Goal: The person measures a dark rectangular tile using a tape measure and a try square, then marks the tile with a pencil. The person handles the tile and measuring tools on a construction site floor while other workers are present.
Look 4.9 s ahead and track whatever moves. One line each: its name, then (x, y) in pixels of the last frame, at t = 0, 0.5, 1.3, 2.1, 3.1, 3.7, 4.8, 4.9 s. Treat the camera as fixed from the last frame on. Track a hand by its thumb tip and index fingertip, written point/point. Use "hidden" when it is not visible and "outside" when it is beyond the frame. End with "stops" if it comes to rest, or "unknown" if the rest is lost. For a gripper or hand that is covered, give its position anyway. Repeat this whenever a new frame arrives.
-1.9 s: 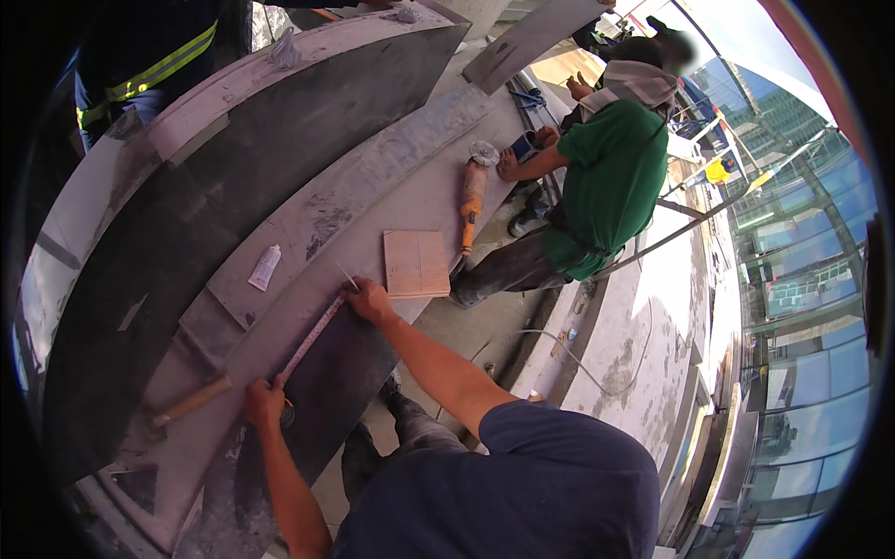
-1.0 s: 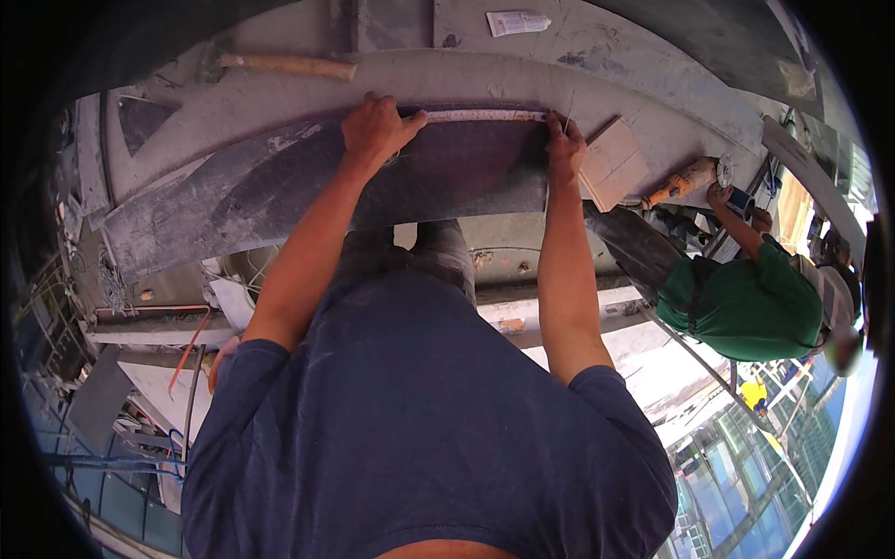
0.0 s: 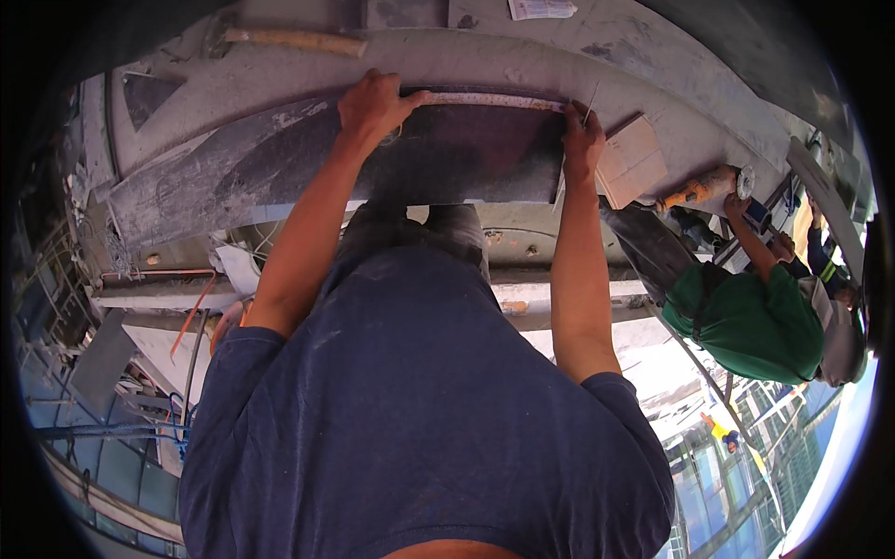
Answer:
pointed flat metal marking tool: (586, 116) (568, 151) (546, 175) (476, 153) (467, 154) stops
right hand: (570, 107)/(574, 103) (562, 102)/(579, 100) (543, 111)/(550, 102) (464, 126)/(468, 133) (456, 125)/(462, 125) stops

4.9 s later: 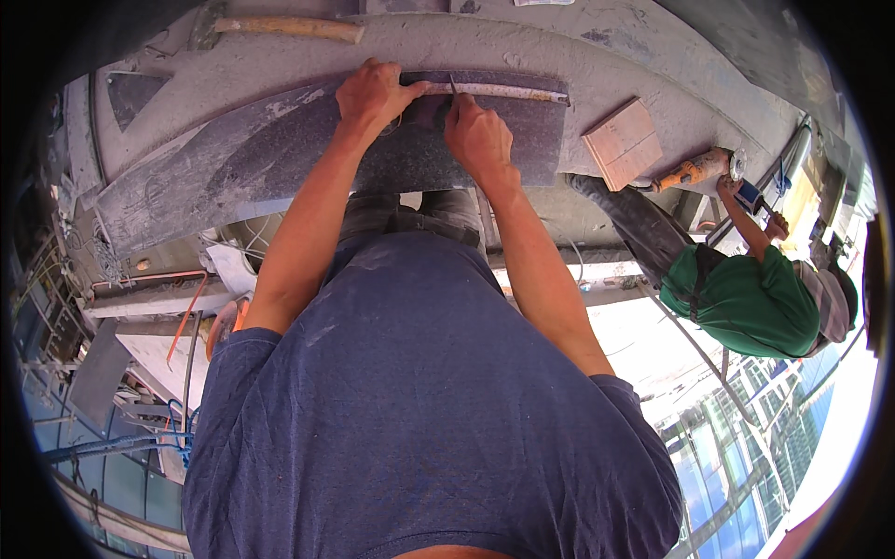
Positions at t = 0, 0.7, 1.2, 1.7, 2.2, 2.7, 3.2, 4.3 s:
tape measure: (441, 88) (443, 90) (446, 90) (478, 165) (454, 176) (452, 172) (453, 171) (443, 177)
pointed flat metal marking tool: (466, 137) (494, 159) (511, 145) (554, 227) (549, 222) (548, 218) (548, 216) (468, 235)
left hand: (425, 89)/(393, 80) (431, 88)/(398, 86) (427, 89)/(401, 83) (442, 161)/(421, 154) (427, 179)/(404, 178) stops
right hand: (455, 110)/(460, 109) (464, 117)/(463, 126) (469, 106)/(477, 124) (580, 180)/(579, 176) (552, 180)/(555, 177) (552, 178)/(554, 176) (552, 178)/(554, 175) (453, 200)/(458, 198)

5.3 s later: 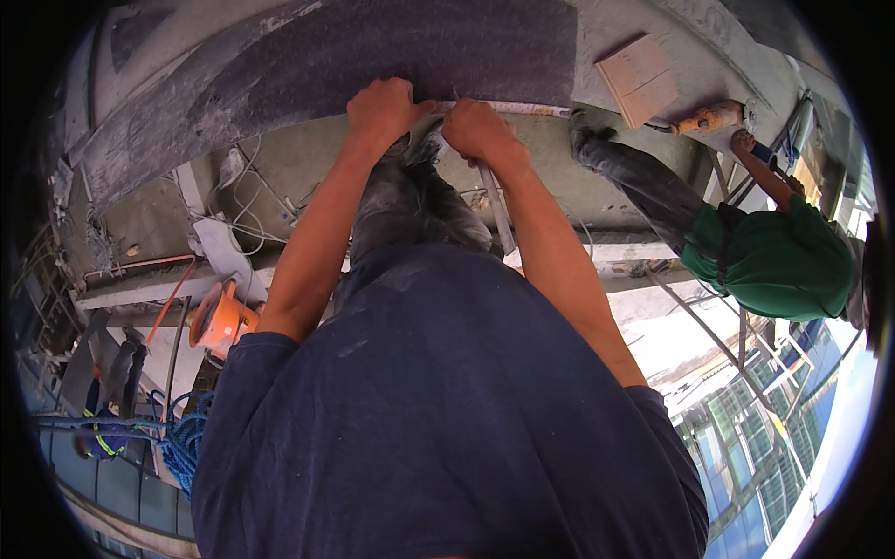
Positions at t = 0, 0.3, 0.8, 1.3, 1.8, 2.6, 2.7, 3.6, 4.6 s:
tape measure: (443, 106) (441, 110) (445, 102) (435, 126) (454, 19) (453, 7) (453, 7) (462, 106) (454, 98)
pointed flat metal marking tool: (487, 177) (492, 179) (515, 203) (558, 211) (574, 87) (571, 70) (571, 69) (569, 155) (569, 154)
left hand: (434, 108)/(404, 106) (430, 116)/(409, 112) (424, 111)/(405, 106) (407, 131)/(380, 132) (439, 20)/(405, 18) (427, 8)/(397, 1) (428, 6)/(397, 2) (437, 107)/(408, 105) (438, 110)/(406, 100)
right hand: (455, 118)/(460, 137) (458, 120)/(464, 139) (480, 137)/(487, 153) (567, 145)/(565, 146) (583, 34)/(582, 37) (571, 18)/(576, 26) (571, 18)/(576, 26) (569, 110)/(570, 110) (564, 101)/(566, 103)

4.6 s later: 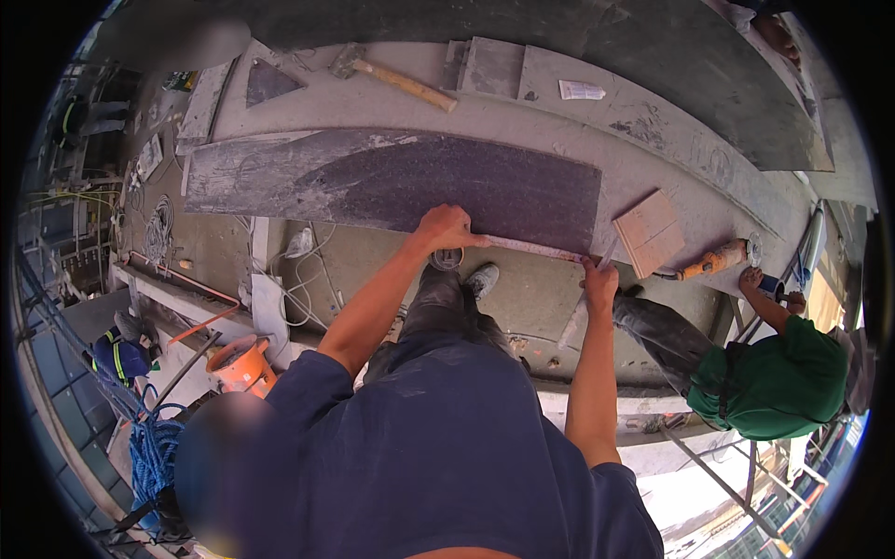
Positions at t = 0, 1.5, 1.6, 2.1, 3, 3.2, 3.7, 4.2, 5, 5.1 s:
tape measure: (499, 242) (302, 182) stops
pointed flat metal marking tool: (585, 300) (417, 166) (417, 169) (420, 203) (411, 184) (456, 209) (522, 389) hidden hidden hidden
metal try square: hidden hidden hidden outside hidden hidden (549, 291) (610, 348) (605, 327) (589, 308)
right hand: (585, 254)/(587, 256) (404, 173)/(427, 182) (390, 167)/(410, 183) (393, 163)/(403, 180) (397, 143)/(400, 160) (445, 194)/(445, 204) (511, 384)/(546, 363) (548, 374)/(554, 369) (554, 363)/(563, 358) (542, 349)/(549, 342)

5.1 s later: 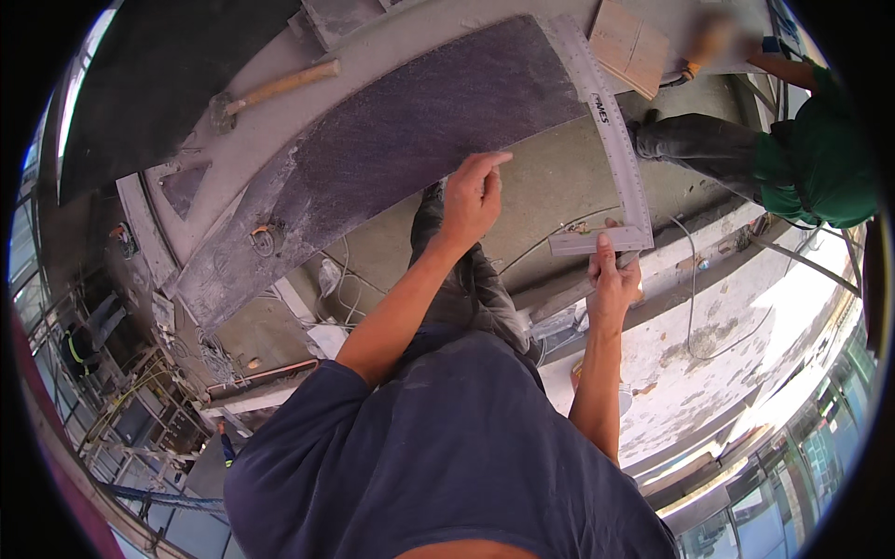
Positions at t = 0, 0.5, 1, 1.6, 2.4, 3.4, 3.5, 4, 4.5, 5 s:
pointed flat metal marking tool: hidden (462, 259) (455, 237) stops
metal try square: (621, 161) (441, 130) (440, 117) (441, 120) (441, 124) (440, 118) (439, 117) (440, 120) (442, 129) (441, 127)
left hand: (496, 174)/(504, 153) (429, 103)/(394, 71) (428, 91)/(380, 56) (431, 100)/(396, 66) (431, 100)/(406, 68) (435, 104)/(408, 68) (436, 104)/(408, 69) (434, 105)/(407, 69) stops
right hand: (599, 235)/(602, 223) (457, 196)/(455, 205) (471, 168)/(462, 177) (473, 178)/(464, 184) (473, 182)/(460, 193) stops

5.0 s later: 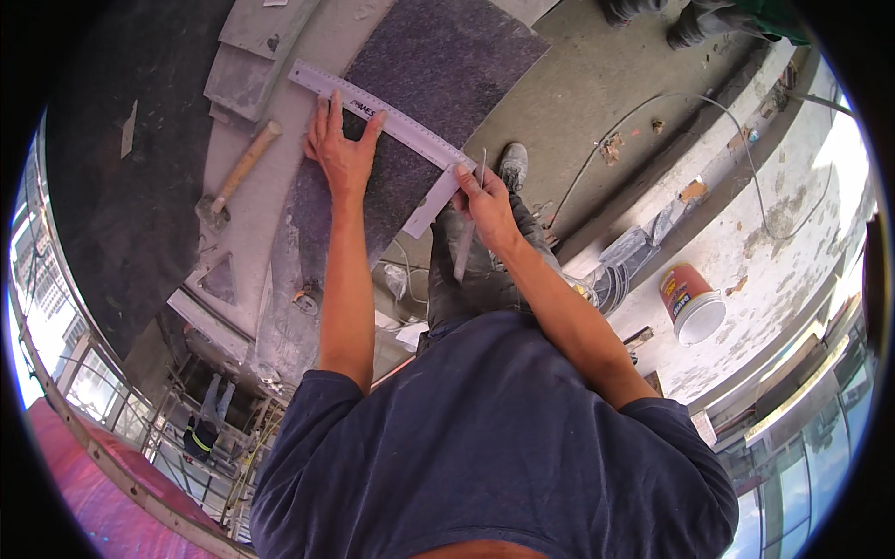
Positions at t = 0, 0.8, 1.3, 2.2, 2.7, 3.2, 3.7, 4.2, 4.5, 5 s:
pointed flat metal marking tool: (468, 228) (470, 226) (497, 195) (545, 128) (543, 126) (547, 125) (544, 124) (547, 128) (547, 132) (547, 137)
metal try square: (403, 129) (401, 123) (422, 98) (484, 22) (481, 22) (484, 22) (479, 20) (487, 25) stops
left hand: (386, 118)/(338, 94) (386, 116)/(340, 92) (407, 94)/(360, 67) (461, 19)/outside (462, 19)/outside (461, 19)/outside (458, 18)/outside (468, 23)/outside stops
right hand: (460, 166)/(454, 182) (463, 166)/(457, 181) (493, 137)/(487, 153) (546, 62)/(540, 80) (544, 64)/(534, 77) (545, 61)/(536, 76) (539, 55)/(528, 70) (545, 61)/(537, 80) (553, 73)/(540, 88) (552, 68)/(539, 91)

